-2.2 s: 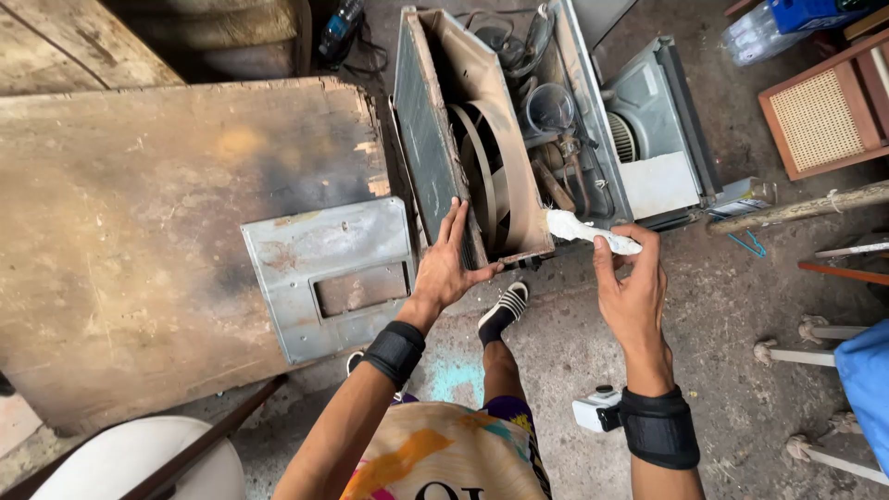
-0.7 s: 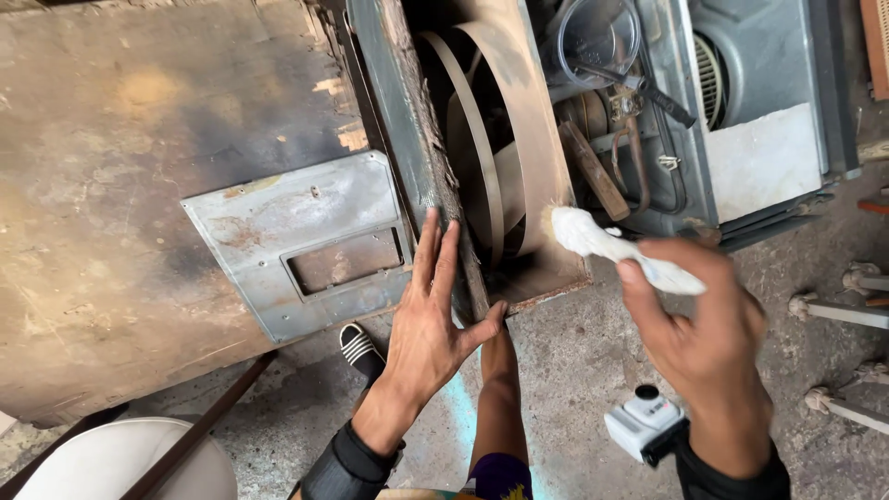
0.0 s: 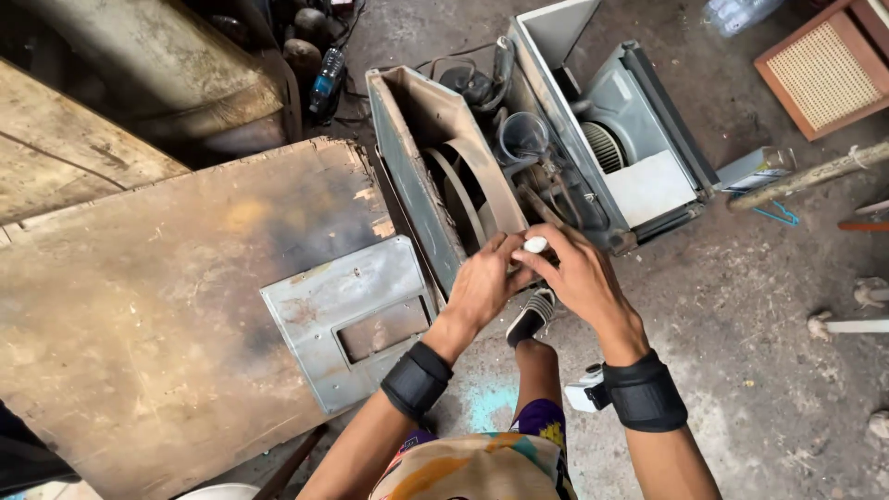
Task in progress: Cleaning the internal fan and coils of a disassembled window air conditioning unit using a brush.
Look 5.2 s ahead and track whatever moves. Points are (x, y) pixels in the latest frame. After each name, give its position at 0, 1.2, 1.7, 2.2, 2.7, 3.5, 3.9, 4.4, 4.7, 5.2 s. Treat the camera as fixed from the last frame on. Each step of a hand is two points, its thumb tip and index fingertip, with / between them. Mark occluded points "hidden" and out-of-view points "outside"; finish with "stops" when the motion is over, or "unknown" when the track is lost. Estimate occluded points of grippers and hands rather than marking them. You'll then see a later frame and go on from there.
white-handled paintbrush: (529, 247) (490, 220) (480, 241) (469, 171) (473, 144) (465, 135) (469, 175) (456, 142) (457, 151) (455, 128)
left hand: (528, 274)/(522, 241) (506, 226)/(502, 220) (492, 242)/(489, 242) (477, 169)/(479, 167) (481, 146)/(479, 144) (477, 148)/(477, 134) (482, 176)/(478, 177) (473, 135)/(466, 139) (472, 150)/(468, 159) (472, 121)/(466, 138)
right hand: (523, 254)/(531, 231) (622, 193)/(646, 180) (627, 198)/(644, 185) (631, 192)/(653, 178) (631, 189)/(651, 181) (629, 188)/(649, 179) (626, 201)/(643, 191) stops

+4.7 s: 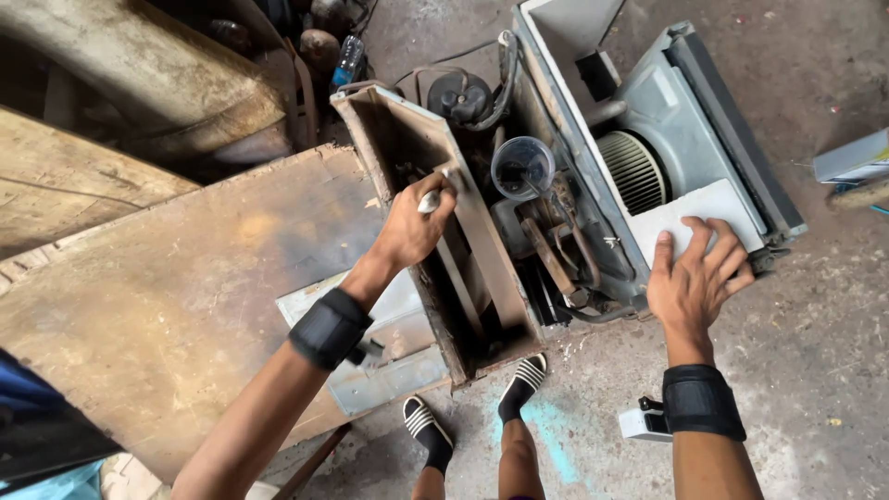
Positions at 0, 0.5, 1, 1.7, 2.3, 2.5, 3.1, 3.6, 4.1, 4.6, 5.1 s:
white-handled paintbrush: (436, 192) (436, 161) (420, 154) (427, 174) (444, 191) (458, 216) (484, 308) (447, 252) (514, 321) (471, 210) (494, 280)
left hand: (452, 192)/(451, 199) (456, 153)/(453, 171) (443, 143)/(445, 158) (442, 169)/(446, 177) (463, 186)/(460, 199) (474, 214)/(470, 220) (505, 314)/(491, 319) (458, 260)/(445, 239) (484, 334)/(519, 313) (462, 233)/(481, 216) (490, 298)/(507, 281)

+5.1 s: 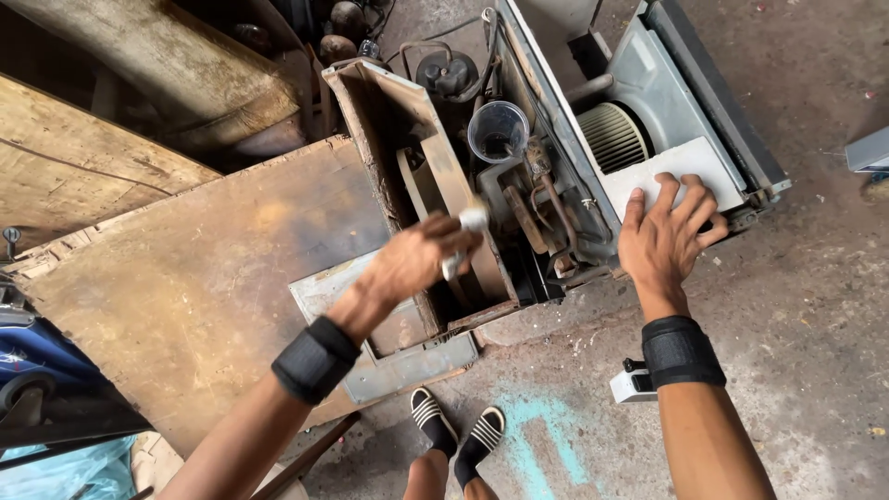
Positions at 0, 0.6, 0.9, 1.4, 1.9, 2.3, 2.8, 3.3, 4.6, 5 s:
white-handled paintbrush: (464, 236) (475, 259) (444, 158) (483, 259) (451, 179) (477, 245) (470, 211) (462, 188) (428, 99) (469, 248)
left hand: (461, 254)/(476, 237) (474, 275)/(483, 261) (437, 172)/(456, 165) (481, 278)/(495, 264) (453, 198)/(459, 181) (481, 269)/(490, 251) (480, 230)/(480, 201) (471, 206)/(474, 189) (440, 112)/(440, 98) (479, 254)/(476, 238)

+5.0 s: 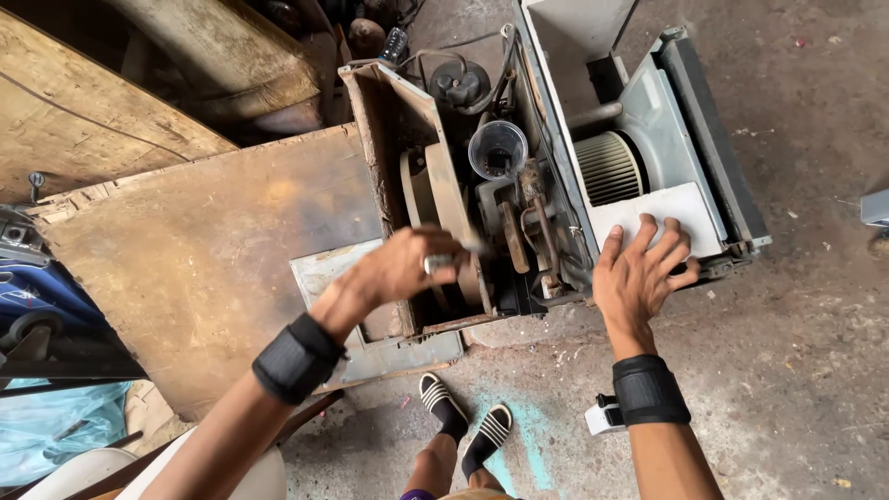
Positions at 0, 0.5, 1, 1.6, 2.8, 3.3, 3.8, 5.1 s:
white-handled paintbrush: (451, 256) (442, 202) (451, 254) (469, 323) (462, 257) (450, 243) (458, 266) (459, 220)
left hand: (460, 264)/(461, 247) (446, 217)/(454, 202) (459, 274)/(462, 252) (481, 350)/(483, 327) (460, 273)/(474, 259) (452, 267)/(460, 253) (480, 309)/(464, 278) (471, 249)/(461, 237)
right hand: (616, 233)/(647, 218) (639, 292)/(649, 268) (631, 378)/(631, 353) (644, 457)/(648, 445) (631, 276)/(655, 268) (632, 257)/(664, 246) stops

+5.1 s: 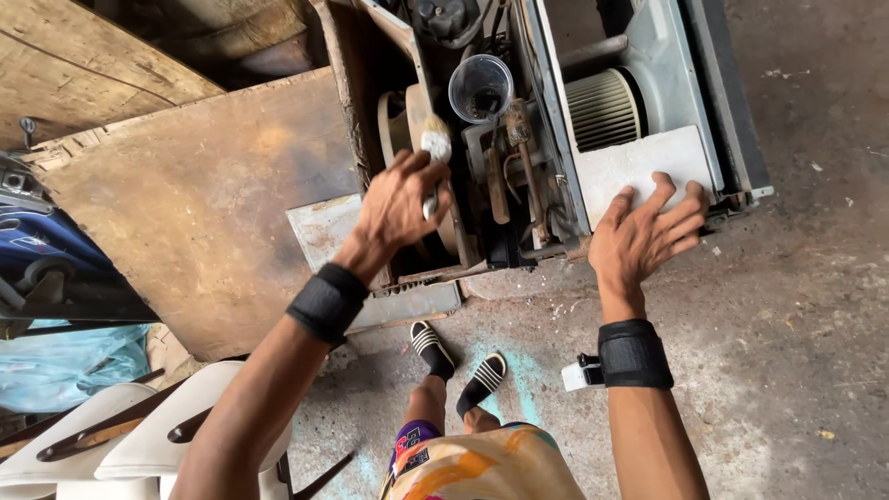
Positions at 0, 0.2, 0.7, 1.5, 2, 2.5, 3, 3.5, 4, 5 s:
white-handled paintbrush: (433, 162) (433, 155) (437, 189) (427, 202) (423, 228) (419, 204) (420, 213) (408, 142) (389, 251) (415, 235)
left hand: (446, 194)/(437, 181) (446, 184)/(434, 177) (446, 228)/(445, 207) (420, 217)/(437, 217) (413, 240)/(431, 242) (415, 211)/(427, 217) (413, 214)/(426, 228) (411, 146)/(418, 154) (397, 255)/(403, 242) (360, 260)/(358, 214)
right hand: (624, 192)/(660, 179) (624, 192)/(659, 178) (624, 193)/(659, 181) (627, 197)/(658, 186) (629, 198)/(661, 186) (627, 196)/(656, 185) (624, 197)/(656, 184) (624, 191)/(657, 183) (611, 217)/(646, 194) (413, 247)/(412, 217)

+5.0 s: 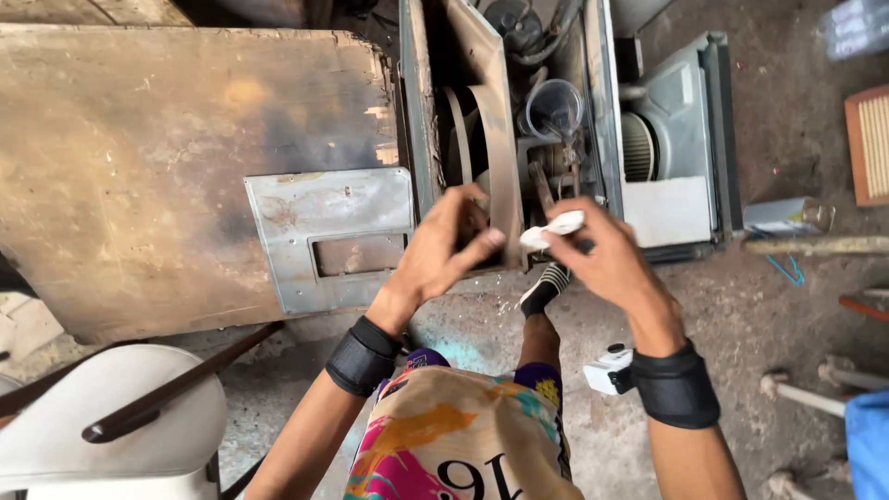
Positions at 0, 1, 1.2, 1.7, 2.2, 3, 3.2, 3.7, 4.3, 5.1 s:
white-handled paintbrush: (550, 232) (538, 128) (543, 159) (532, 126) (531, 55) (490, 86) (506, 136) (508, 222) (510, 242) (538, 288)
left hand: (507, 249)/(487, 201) (468, 218)/(430, 173) (468, 219)/(429, 174) (467, 216)/(428, 172) (466, 214)/(429, 169) (466, 213)/(433, 167) (466, 214)/(434, 170) (465, 217)/(434, 173) (459, 208)/(435, 166) (469, 214)/(441, 169)
right hand: (546, 242)/(548, 215) (537, 149)/(544, 132) (552, 142)/(555, 133) (535, 131)/(541, 120) (533, 72)/(544, 63) (495, 97)/(499, 82) (509, 138)/(511, 131) (511, 227)/(513, 209) (508, 261)/(515, 247) (544, 303)/(552, 300)

